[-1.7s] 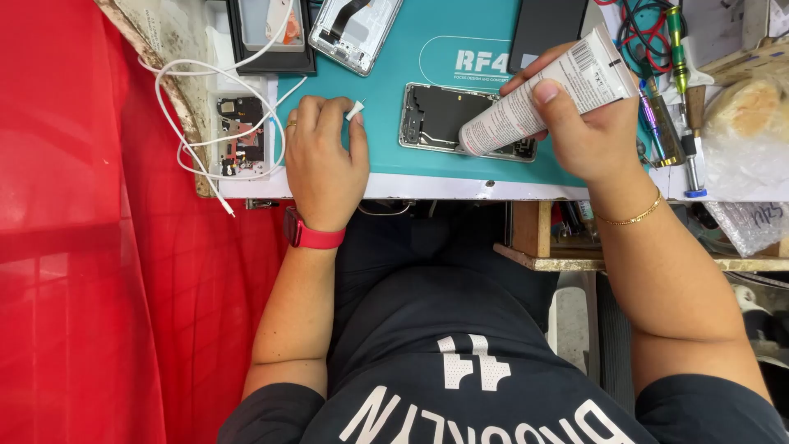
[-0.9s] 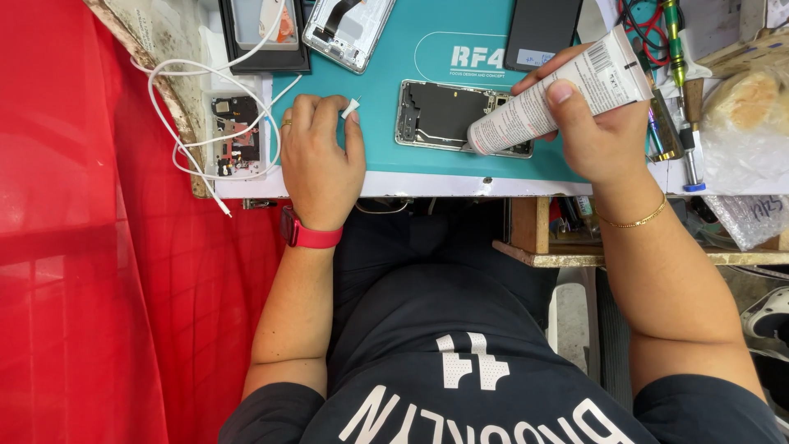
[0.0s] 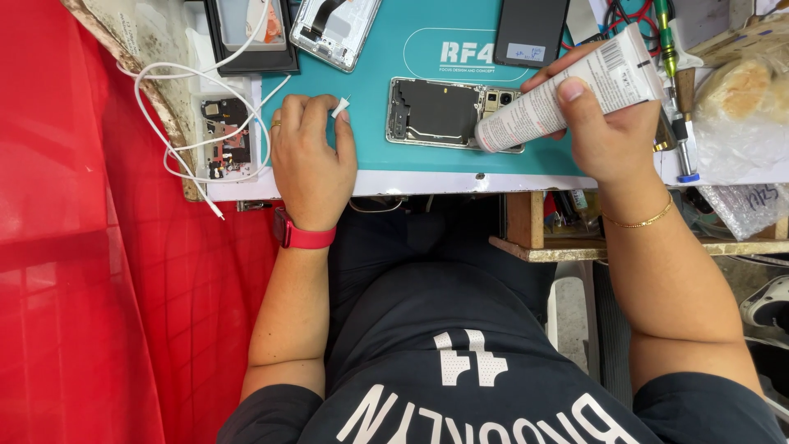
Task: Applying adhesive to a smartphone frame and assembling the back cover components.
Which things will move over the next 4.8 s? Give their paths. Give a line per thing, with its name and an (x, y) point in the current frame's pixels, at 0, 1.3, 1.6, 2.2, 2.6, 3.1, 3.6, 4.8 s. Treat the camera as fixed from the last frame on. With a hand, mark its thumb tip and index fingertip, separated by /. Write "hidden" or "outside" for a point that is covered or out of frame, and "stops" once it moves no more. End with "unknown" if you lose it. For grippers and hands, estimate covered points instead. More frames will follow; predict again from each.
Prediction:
B-7000 glue tube: (571, 91) (603, 102) (600, 100) (625, 107) (621, 105) (638, 107) (642, 106) (648, 90)
right hand: (562, 81)/(555, 72) (599, 88)/(589, 80) (595, 87)/(588, 78) (626, 92)/(616, 84) (621, 91)/(611, 84) (640, 92)/(633, 83) (648, 94)/(635, 85) (662, 67)/(646, 63)

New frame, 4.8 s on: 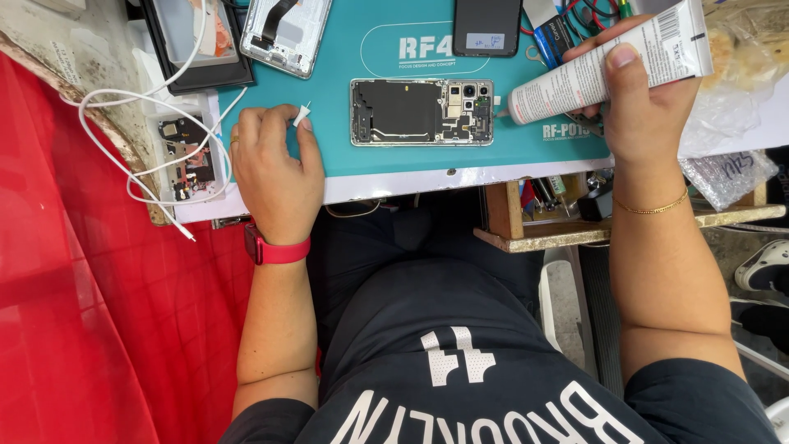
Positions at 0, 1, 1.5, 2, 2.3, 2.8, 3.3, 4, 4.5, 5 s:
B-7000 glue tube: (609, 70) (598, 44) (599, 39) (593, 28) (587, 28) (560, 25) (537, 25) (497, 14) (417, 37) (416, 39)
left hand: (298, 123)/(297, 114) (298, 123)/(296, 113) (297, 123)/(296, 113) (298, 123)/(296, 113) (298, 123)/(294, 112) (294, 121)/(294, 110) (391, 148)/(380, 109) (291, 140)/(284, 121) (274, 149)/(259, 128) (280, 148)/(265, 128)
right hand: (620, 45)/(606, 42) (593, 8)/(565, 29) outside/(563, 29) outside/(567, 13) outside/(563, 11) outside/(538, 6) outside/(511, 12) outside (404, 9)/(399, 14) (402, 12)/(397, 14)

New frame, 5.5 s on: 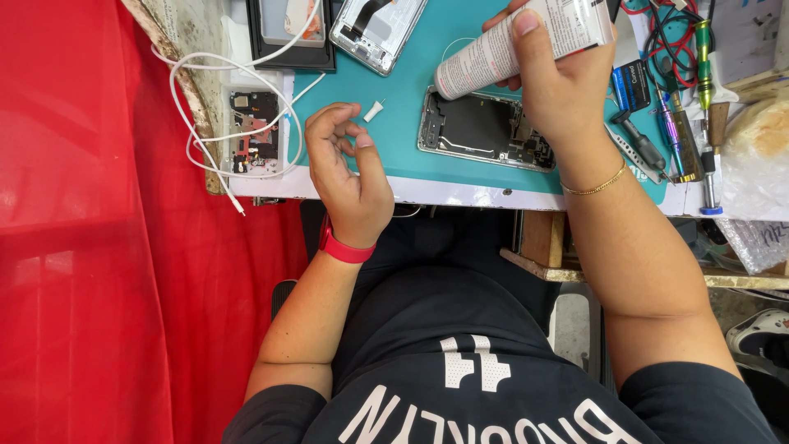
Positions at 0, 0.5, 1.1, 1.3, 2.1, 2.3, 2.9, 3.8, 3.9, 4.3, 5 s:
B-7000 glue tube: (524, 44) (530, 40) (531, 38) (536, 38) (546, 41) (555, 43) (559, 45) (586, 53) (592, 54) (607, 59) (635, 68)
left hand: (359, 138)/(353, 114) (359, 137)/(354, 114) (458, 156)/(458, 108) (455, 153)/(451, 114) stops
right hand: (527, 15)/(507, 22) (533, 7)/(503, 28) (536, 4)/(502, 25) (542, 4)/(511, 23) (551, 5)/(514, 31) (561, 7)/(524, 31) (566, 13)/(529, 32) (595, 17)/(559, 36) (600, 15)/(561, 39) (617, 25)/(578, 45) (648, 35)/(613, 52)

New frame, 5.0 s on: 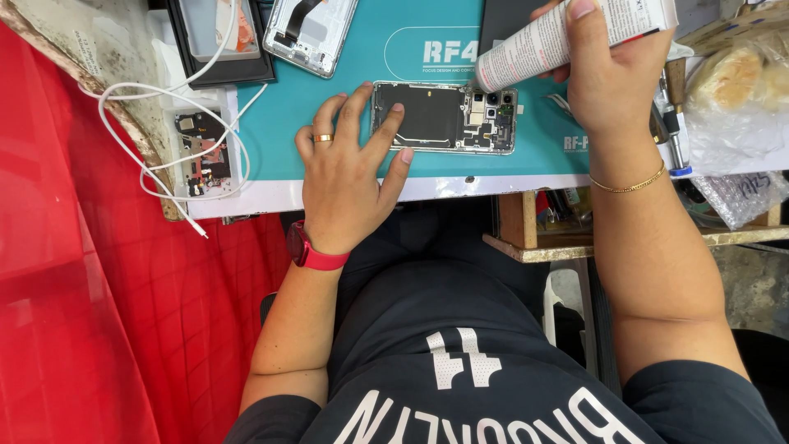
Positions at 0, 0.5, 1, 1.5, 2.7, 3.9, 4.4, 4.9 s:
B-7000 glue tube: (576, 36) (587, 38) (606, 42) (689, 42) (327, 237) (459, 246) (458, 252) (465, 261)
small white glue cap: hidden hidden hidden hidden (314, 130) (521, 200) (518, 204) (503, 238)
left hand: (407, 147)/(399, 108) (408, 147)/(399, 109) (409, 146)/(399, 109) (407, 146)/(400, 105) (363, 229)/(327, 204) (480, 247)/(449, 208) (479, 253)/(451, 212) (481, 268)/(465, 224)
right hand: (581, 1)/(552, 23) (593, 3)/(560, 23) (613, 5)/(578, 31) (710, 18)/(693, 16) (324, 122)/(329, 120) (516, 202)/(518, 181) (516, 204)/(514, 187) (508, 232)/(493, 224)

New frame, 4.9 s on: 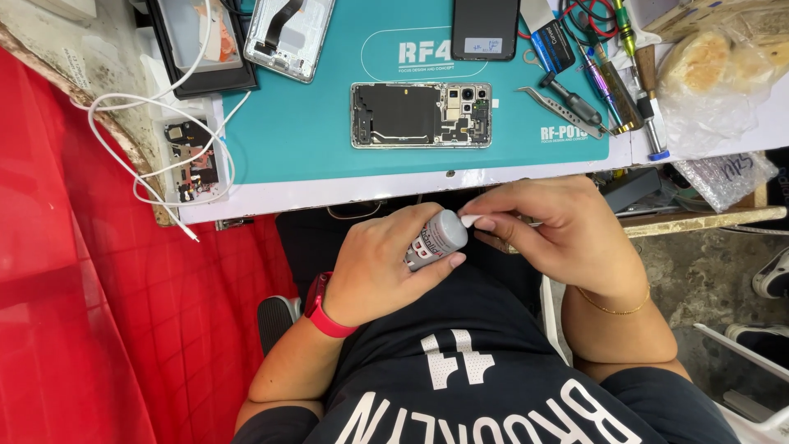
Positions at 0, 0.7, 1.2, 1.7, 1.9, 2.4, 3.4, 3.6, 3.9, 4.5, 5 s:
B-7000 glue tube: (432, 243) (520, 244) (639, 209) (649, 199) stops
small white glue cap: (471, 221) (552, 235) (723, 211) hidden hidden hidden hidden hidden hidden hidden hidden
phone back cover: (485, 16) (485, 16) (485, 16) outside (485, 1) (459, 149) (397, 137) (368, 99) (399, 87) (422, 112) (423, 111)
left hand: (459, 255)/(442, 214) (514, 244)/(523, 213) (476, 20)/outside outside outside (403, 167)/(422, 155) (369, 134)/(404, 130) (364, 129)/(353, 94) (397, 133)/(380, 67) (408, 151)/(435, 80) (408, 149)/(434, 81)
right hand: (481, 217)/(467, 210) (566, 227)/(529, 241) (683, 201)/(700, 203) (697, 187)/(720, 189) (711, 185)/(734, 187) (479, 214)/(470, 187) (437, 184)/(426, 182) (501, 166)/(484, 163) (589, 143)/(574, 142) (579, 158)/(572, 153) (577, 157)/(570, 154)

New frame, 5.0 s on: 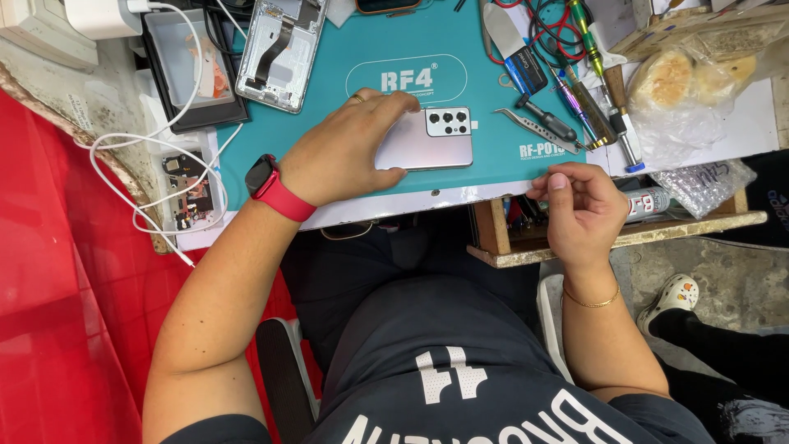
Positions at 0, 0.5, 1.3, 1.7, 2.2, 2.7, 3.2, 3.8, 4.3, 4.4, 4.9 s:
left hand: (395, 173)/(416, 110) (393, 174)/(416, 112) (325, 135)/(354, 110) (354, 168)/(358, 113) (346, 153)/(362, 120) (359, 155)/(366, 127) (405, 151)/(421, 139) (396, 157)/(409, 99) (411, 169)/(402, 104) (407, 158)/(400, 105) (413, 151)/(387, 145)
right hand: (558, 175)/(551, 172) (504, 173)/(499, 160) (435, 171)/(431, 125) (437, 170)/(433, 127) (437, 168)/(430, 130) (446, 160)/(445, 146) (459, 160)/(465, 157) (461, 166)/(455, 158) (457, 172)/(454, 159) (458, 171)/(454, 158) (473, 169)/(479, 139)

